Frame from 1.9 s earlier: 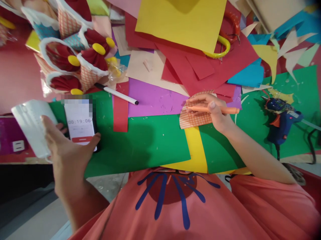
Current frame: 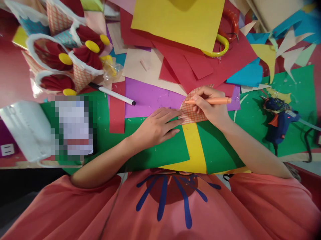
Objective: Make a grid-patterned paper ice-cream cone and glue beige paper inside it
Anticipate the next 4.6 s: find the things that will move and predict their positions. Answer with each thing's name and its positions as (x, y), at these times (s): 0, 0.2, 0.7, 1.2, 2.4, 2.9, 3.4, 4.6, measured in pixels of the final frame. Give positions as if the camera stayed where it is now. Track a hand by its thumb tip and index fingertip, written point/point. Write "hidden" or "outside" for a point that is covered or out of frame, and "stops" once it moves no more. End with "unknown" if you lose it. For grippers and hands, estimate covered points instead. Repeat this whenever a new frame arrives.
grid-patterned paper cone piece: (196, 108) (195, 108) (195, 108) (196, 104) (195, 100) (195, 99) (197, 104) (196, 103)
orange marker: (209, 101) (208, 101) (208, 102) (220, 100) (209, 108) (209, 109) (211, 106) (208, 105)
right hand: (192, 95)/(193, 103) (192, 94)/(193, 103) (191, 96)/(195, 106) (199, 92)/(203, 105) (192, 106)/(196, 114) (191, 110)/(197, 117) (193, 100)/(193, 107) (189, 103)/(192, 111)

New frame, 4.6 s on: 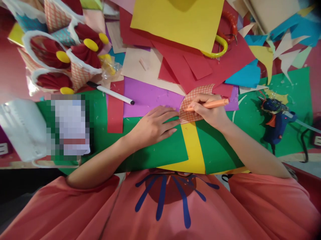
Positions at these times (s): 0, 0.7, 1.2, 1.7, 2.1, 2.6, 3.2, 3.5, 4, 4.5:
orange marker: (207, 105) (225, 100) (210, 106) (208, 108) (208, 109) (210, 108) (206, 106) (203, 106) (204, 107) (205, 108)
left hand: (176, 130)/(182, 123) (175, 130)/(181, 121) (173, 127)/(180, 116) (174, 128)/(181, 118) stops
right hand: (188, 103)/(191, 111) (207, 90)/(204, 101) (193, 102)/(195, 111) (193, 107)/(195, 116) (192, 107)/(195, 117) (193, 108)/(195, 117) (189, 102)/(187, 107) (187, 103)/(184, 107) (188, 104)/(184, 109) (188, 106)/(187, 113)

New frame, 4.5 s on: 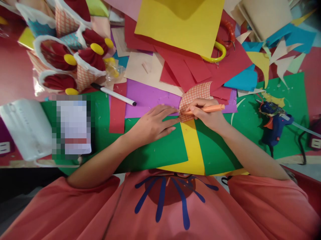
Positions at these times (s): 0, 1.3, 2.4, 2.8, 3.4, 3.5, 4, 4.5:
grid-patterned paper cone piece: (194, 99) (194, 101) (194, 100) (195, 100) (198, 101) (198, 101) (195, 107) (195, 107)
orange marker: (205, 110) (204, 110) (204, 112) (205, 112) (236, 98) (240, 98) (220, 89) (221, 93)
left hand: (175, 129)/(180, 121) (173, 124)/(176, 119) (174, 125)/(177, 119) (174, 125)/(177, 119) (171, 122)/(175, 116) (162, 111)/(167, 106) (149, 83)/(159, 65) (162, 94)/(161, 96)
right hand: (189, 107)/(187, 115) (186, 108)/(184, 113) (187, 111)/(186, 117) (188, 114)/(191, 122) (228, 83)/(213, 84) (232, 82)/(222, 83) (209, 93)/(209, 74) (223, 88)/(219, 88)

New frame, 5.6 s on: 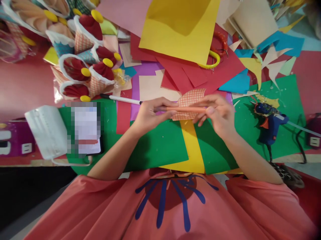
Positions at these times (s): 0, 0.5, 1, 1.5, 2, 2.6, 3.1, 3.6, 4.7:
grid-patterned paper cone piece: (190, 104) (189, 105) (181, 116) (171, 100) (171, 98) (170, 101) (172, 105) (174, 107) (173, 100)
orange marker: (186, 109) (142, 74) (153, 81) stops
left hand: (178, 111)/(175, 106) (132, 77)/(135, 78) (169, 107)/(175, 92) (165, 99)/(171, 89) (166, 99)/(167, 89) (166, 101)/(167, 90) (164, 103)/(154, 80) (163, 103)/(166, 99) (172, 110)/(171, 99)
right hand: (205, 106)/(201, 102) (200, 97)/(202, 91) (194, 101)/(196, 104) (184, 103)/(187, 97) (188, 101)/(190, 95) (188, 104)/(190, 104) (190, 103)/(191, 102) (199, 98)/(197, 97) (193, 102)/(195, 100)

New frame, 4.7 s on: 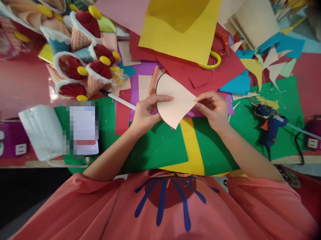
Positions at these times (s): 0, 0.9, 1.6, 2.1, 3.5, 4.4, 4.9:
grid-patterned paper cone piece: (174, 101) (172, 94) (172, 94) (170, 97) (177, 103) (179, 106) (186, 109)
left hand: (172, 111)/(172, 99) (170, 105)/(166, 103) (170, 105)/(161, 107) (169, 105)/(158, 109) (176, 112)/(162, 106) (174, 108)/(173, 98) (178, 122)/(186, 110)
right hand: (193, 103)/(196, 101) (189, 106)/(192, 107) (193, 102)/(195, 102) (189, 105)/(191, 105) (190, 106)/(191, 100) stops

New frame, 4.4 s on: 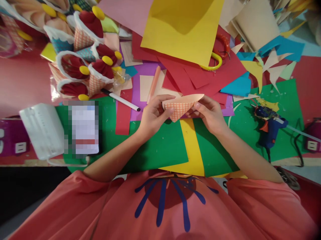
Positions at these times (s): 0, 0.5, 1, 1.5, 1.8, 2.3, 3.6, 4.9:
grid-patterned paper cone piece: (181, 107) (187, 110) (182, 113) (181, 117) (181, 117) (181, 118) (181, 120) (181, 124)
left hand: (175, 109)/(174, 99) (179, 123)/(188, 110) (174, 107)/(177, 105) (183, 119)/(183, 107) (184, 119)/(185, 106) (185, 119)/(186, 107) (186, 120)/(185, 115) (185, 125)/(187, 121)
right hand: (193, 104)/(191, 102) (193, 102)/(191, 103) (190, 105)/(189, 102) (184, 114)/(184, 106) (182, 117)/(184, 108) (182, 115)/(185, 107) (188, 109)/(186, 105) (188, 109)/(189, 110)

